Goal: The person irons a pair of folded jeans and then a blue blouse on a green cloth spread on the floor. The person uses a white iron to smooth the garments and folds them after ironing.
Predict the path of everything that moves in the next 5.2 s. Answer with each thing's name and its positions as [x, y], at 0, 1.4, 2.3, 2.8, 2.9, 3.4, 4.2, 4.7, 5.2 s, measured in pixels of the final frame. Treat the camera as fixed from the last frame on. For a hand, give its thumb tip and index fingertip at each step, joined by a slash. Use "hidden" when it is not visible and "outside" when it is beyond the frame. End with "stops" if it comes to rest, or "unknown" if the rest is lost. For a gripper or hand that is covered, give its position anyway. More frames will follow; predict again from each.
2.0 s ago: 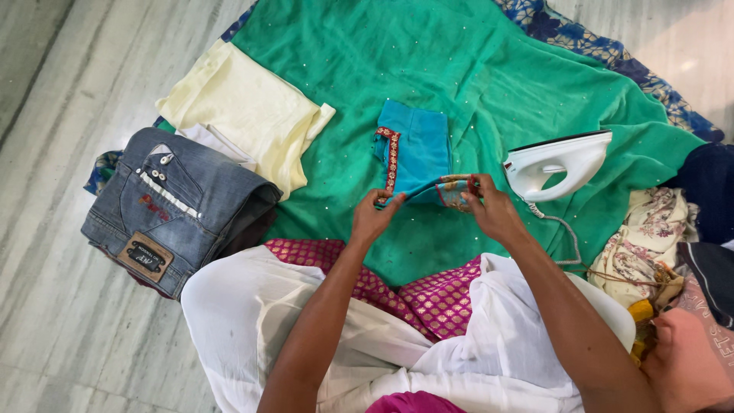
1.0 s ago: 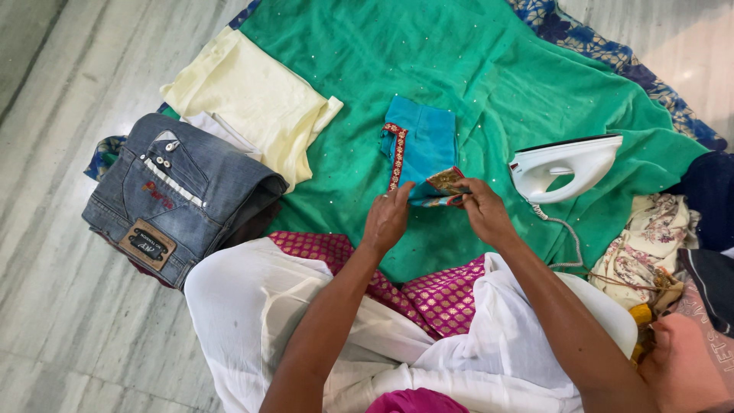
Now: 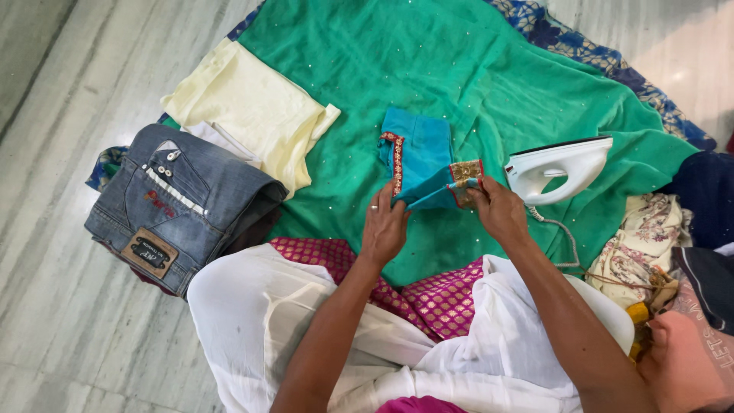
blue blouse with red and gold trim: [421, 163] [417, 164] [410, 177] [414, 170] [416, 168] [408, 177] [420, 184] [417, 190] [394, 185]
white electric iron: [557, 170] [557, 170] [557, 170] [557, 170] [557, 170] [557, 170] [552, 171] [523, 175] [419, 211]
left hand: [408, 213]/[402, 207] [407, 208]/[389, 188] [388, 203]/[385, 185] [423, 221]/[438, 209] [424, 211]/[434, 190] [413, 208]/[412, 171] [407, 206]/[398, 175] [400, 204]/[383, 197] [397, 220]/[384, 206]
right hand: [472, 193]/[482, 191] [448, 195]/[456, 179] [407, 223]/[410, 208] [427, 185]/[442, 181] [429, 186]/[442, 181] [425, 189]/[443, 183] [535, 197]/[554, 189] [525, 181]/[556, 152] [423, 204]/[426, 172]

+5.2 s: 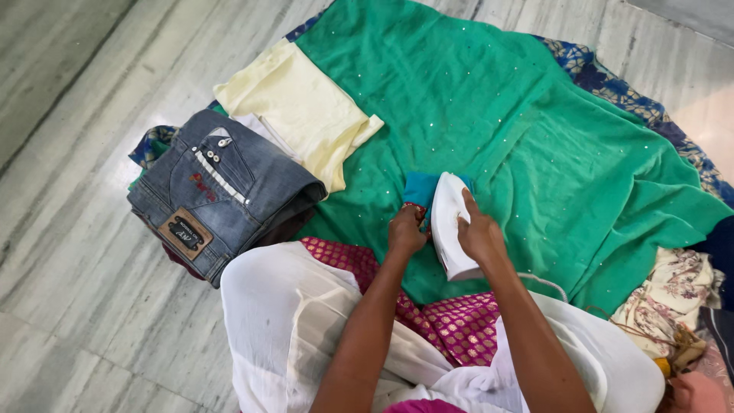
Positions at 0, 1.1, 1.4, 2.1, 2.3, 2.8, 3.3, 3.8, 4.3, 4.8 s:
blue blouse with red and gold trim: [429, 197] [438, 206] [435, 207] [435, 206] [435, 206] [436, 206] [435, 206] [438, 203] [446, 192] [422, 198]
white electric iron: [456, 226] [488, 221] [490, 219] [491, 220] [490, 220] [493, 220] [494, 220] [501, 230] [473, 242] [455, 197]
right hand: [460, 220]/[467, 189] [485, 219]/[493, 187] [486, 219]/[493, 187] [487, 219]/[493, 187] [487, 219]/[493, 187] [488, 220]/[495, 187] [488, 220]/[496, 187] [496, 223]/[508, 191] [471, 237]/[474, 208] [458, 186]/[467, 162]

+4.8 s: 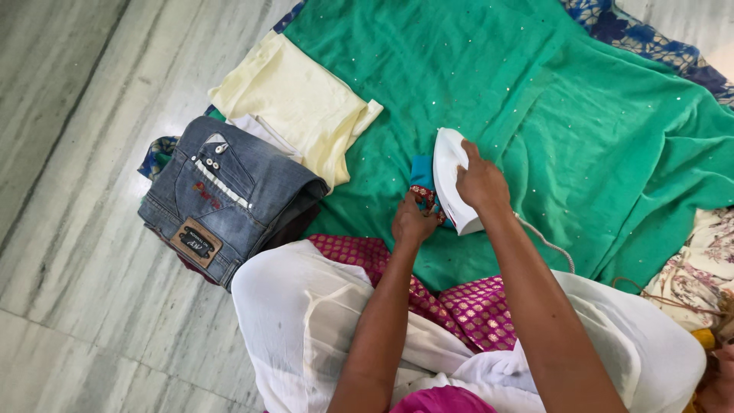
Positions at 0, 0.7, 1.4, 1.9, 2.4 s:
blue blouse with red and gold trim: [427, 184] [448, 192] [451, 192] [468, 178] [440, 229]
white electric iron: [456, 181] [486, 186] [552, 229] [543, 232] [544, 226]
left hand: [436, 213]/[417, 196] [449, 217]/[451, 199] [450, 219]/[458, 196] [461, 192]/[455, 174] [422, 217]/[418, 216]
right hand: [460, 169]/[467, 142] [493, 171]/[503, 145] [551, 229]/[562, 195] [539, 228]/[552, 196] [540, 214]/[568, 187]

